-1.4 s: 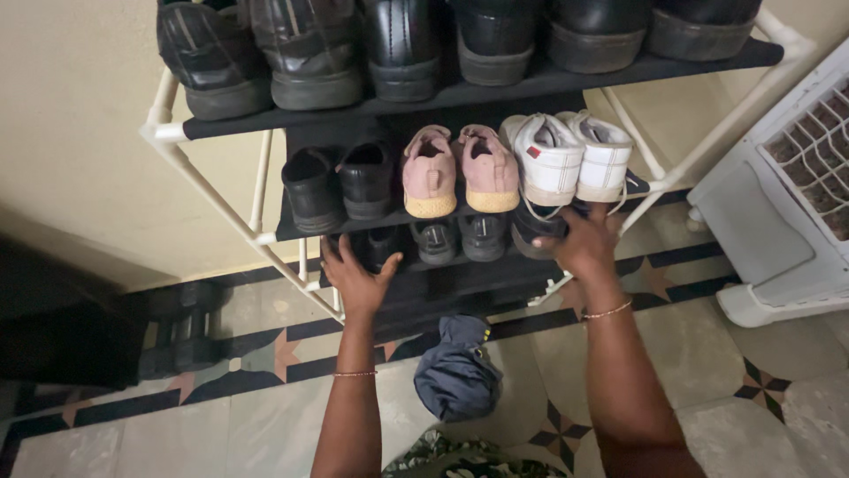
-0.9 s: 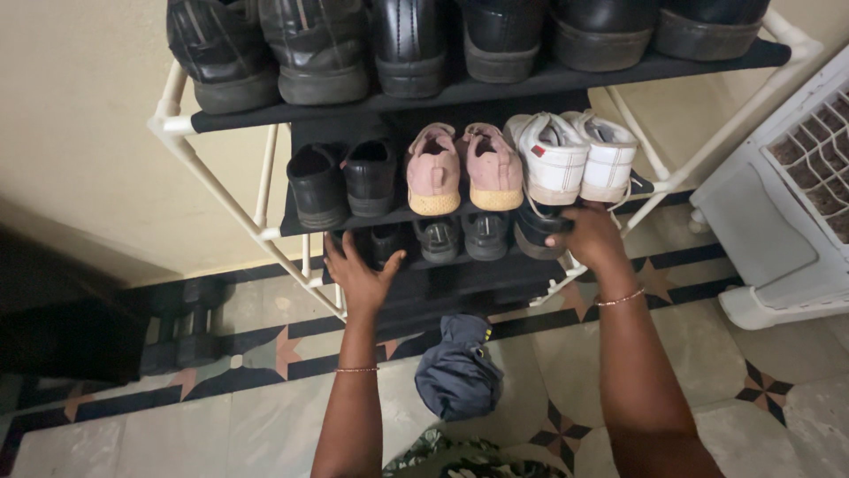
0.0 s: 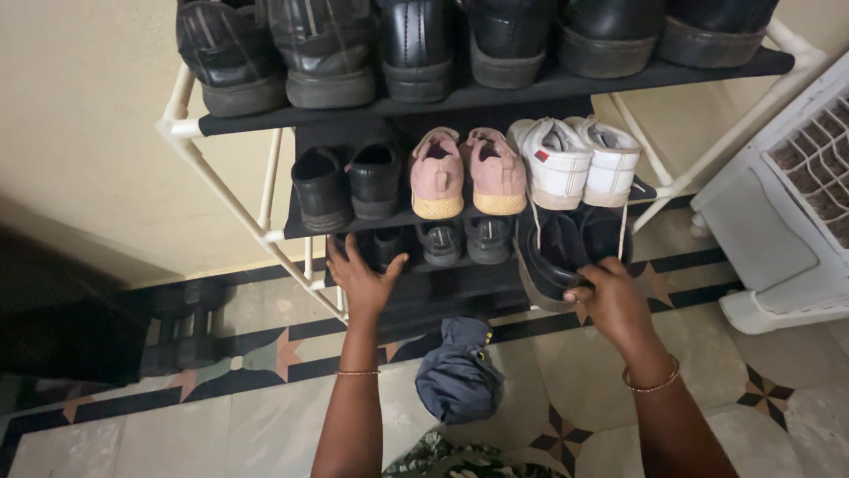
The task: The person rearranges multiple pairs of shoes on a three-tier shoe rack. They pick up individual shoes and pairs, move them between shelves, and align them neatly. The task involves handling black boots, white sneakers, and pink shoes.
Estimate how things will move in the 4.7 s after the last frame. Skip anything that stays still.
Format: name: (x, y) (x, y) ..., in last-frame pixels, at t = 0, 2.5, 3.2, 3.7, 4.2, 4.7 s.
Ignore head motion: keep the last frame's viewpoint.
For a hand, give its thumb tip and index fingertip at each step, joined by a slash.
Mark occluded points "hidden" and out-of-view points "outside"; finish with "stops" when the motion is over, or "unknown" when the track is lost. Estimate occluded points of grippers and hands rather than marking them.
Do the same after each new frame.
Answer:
pair of black strap shoes: (462, 45) hidden (586, 97) (562, 288) (477, 334) (449, 311)
left hand: (406, 258)/(347, 233) (407, 262)/(349, 236) (405, 263)/(347, 237) (404, 269)/(343, 238) (386, 293)/(356, 262) (362, 310)/(359, 259)

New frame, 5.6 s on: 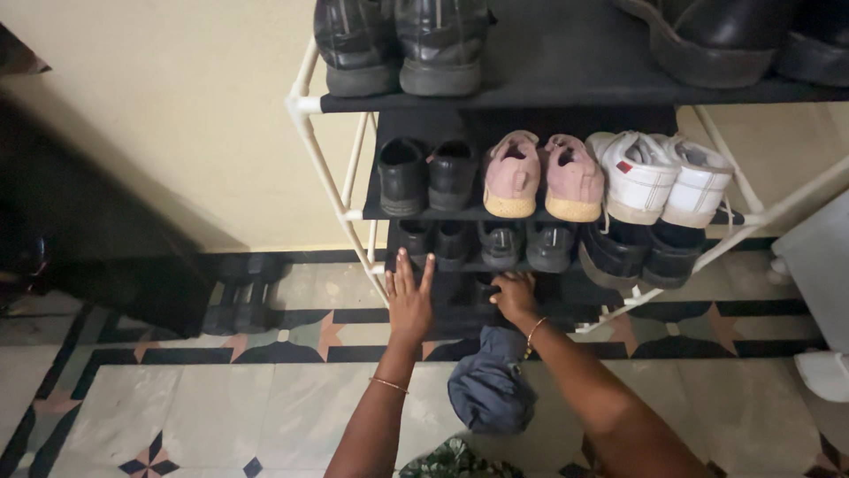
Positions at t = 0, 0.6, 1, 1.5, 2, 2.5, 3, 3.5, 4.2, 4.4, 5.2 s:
black lace-up shoe: (673, 255) (673, 255) (673, 255) (674, 245) (673, 259) (694, 291) (768, 347) (762, 288) (754, 87) (705, 67) (560, 49)
right hand: (483, 297)/(485, 281) (513, 316)/(512, 300) (625, 269)/(639, 249) (645, 268)/(673, 237) (658, 273)/(691, 257) (706, 323)/(739, 307) (798, 380)/(814, 359) (824, 323)/(837, 280) (815, 141)/outside (767, 79)/(816, 23) (580, 24)/(595, 18)

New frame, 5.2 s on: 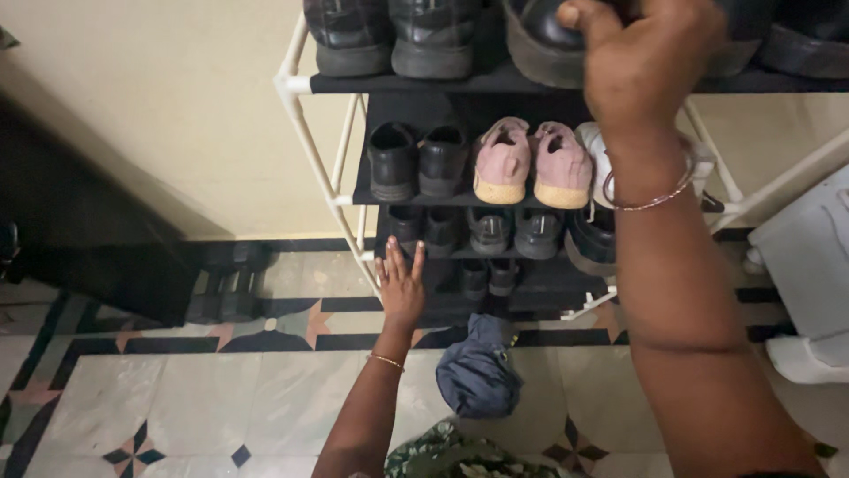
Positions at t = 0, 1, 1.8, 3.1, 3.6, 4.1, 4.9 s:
black lace-up shoe: (557, 37) (522, 31) stops
black lace-up shoe: (590, 243) (590, 243) (614, 241) (762, 133) (749, 107) (732, 83) (663, 62)
right hand: (577, 12)/(592, 6) (585, 269)/(625, 242) (596, 271)/(649, 253) (772, 314)/(806, 283) (819, 194)/(840, 157) (734, 131)/(837, 81) (641, 79)/(763, 14)

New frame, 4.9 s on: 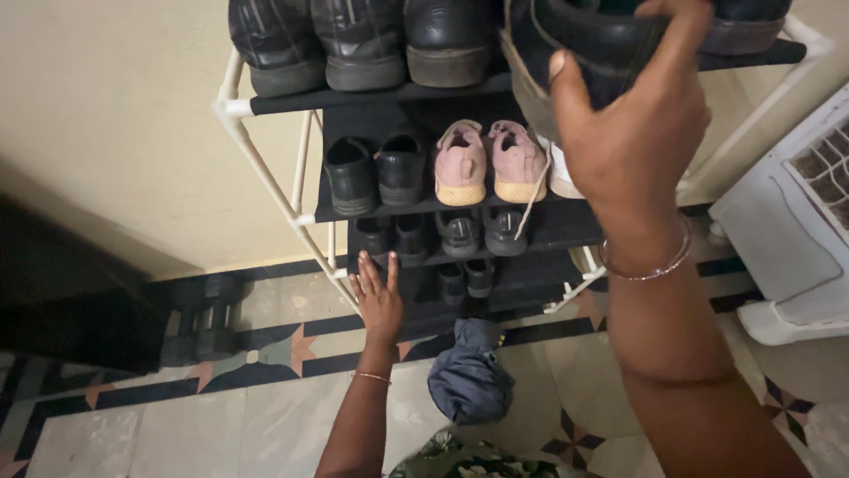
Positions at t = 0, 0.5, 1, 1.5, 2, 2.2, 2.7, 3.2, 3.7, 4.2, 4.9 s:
black lace-up shoe: (584, 60) (574, 73) (582, 75) (582, 76) (582, 78) (586, 75) (595, 76) (593, 71) (596, 72) (586, 78) (588, 70)
pair of black sneakers: (317, 42) (317, 42) (317, 42) (317, 42) (330, 41) (329, 39) (339, 35) (325, 31) (319, 34) (281, 152) (379, 183)
left hand: (386, 289)/(390, 253) (394, 288)/(381, 249) (371, 128)/(312, 86) (396, 82)/(286, 16) (392, 38)/outside (386, 48)/outside (376, 58)/(325, 1) (349, 43)/outside (326, 25)/outside (258, 280)/(200, 173) (415, 253)/(367, 183)
right hand: (571, 77)/(666, 8) (548, 89)/(638, 42) (538, 109)/(645, 38) (539, 111)/(646, 38) (540, 114)/(646, 44) (543, 111)/(647, 47) (554, 112)/(655, 48) (553, 110)/(662, 37) (557, 114)/(656, 46) (550, 113)/(650, 50) (550, 111)/(652, 48)

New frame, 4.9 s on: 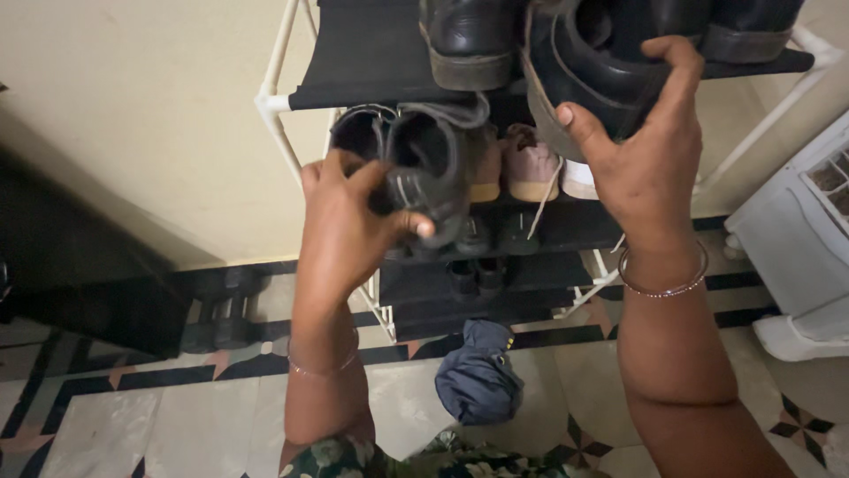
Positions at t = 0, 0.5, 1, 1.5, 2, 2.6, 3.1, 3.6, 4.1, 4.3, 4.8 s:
black lace-up shoe: (594, 73) (600, 75) (598, 78) (593, 71) (595, 70) (663, 104) (467, 45) (340, 32) (334, 40) (335, 42) (335, 32)
pair of black sneakers: (405, 166) (433, 165) (432, 147) (428, 137) (423, 142) (418, 145) stops
left hand: (432, 236)/(392, 171) (459, 223)/(433, 174) (473, 167)/(434, 124) (466, 147)/(418, 107) (423, 157)/(369, 123) (416, 164)/(352, 133) (363, 151)/(324, 128) (327, 107)/(303, 77) (345, 120)/(310, 79) (349, 119)/(311, 78) (351, 115)/(311, 78)
right hand: (560, 110)/(652, 56) (563, 107)/(654, 55) (560, 112)/(648, 57) (562, 102)/(647, 48) (575, 103)/(646, 58) (624, 108)/(703, 65) (426, 28)/outside (299, 8)/outside (309, 40)/outside (308, 47)/outside (420, 63)/outside

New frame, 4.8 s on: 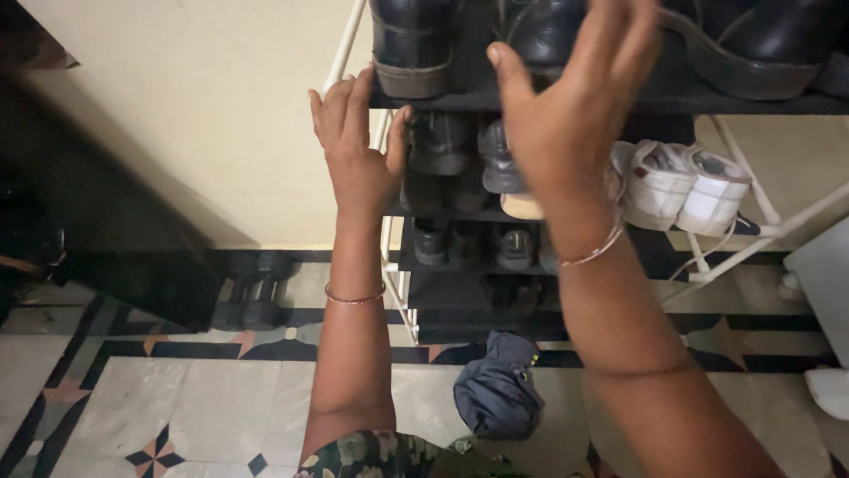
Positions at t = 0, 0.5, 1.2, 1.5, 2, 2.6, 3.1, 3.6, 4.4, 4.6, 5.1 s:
black lace-up shoe: (544, 37) (557, 11) (501, 14) (502, 22) stops
black thick-soled boot: (746, 46) (746, 46) (746, 46) (746, 46) (755, 2) (726, 11) (660, 15) (703, 18) (703, 18) (703, 18) hidden
black thick-soled boot: (834, 64) (834, 64) (834, 64) (834, 64) (834, 64) (834, 64) (834, 64) outside outside outside outside
right hand: (491, 60)/outside (508, 45)/outside (452, 56)/outside (570, 62)/outside (697, 45)/outside (708, 39)/outside outside (762, 14)/outside outside outside outside

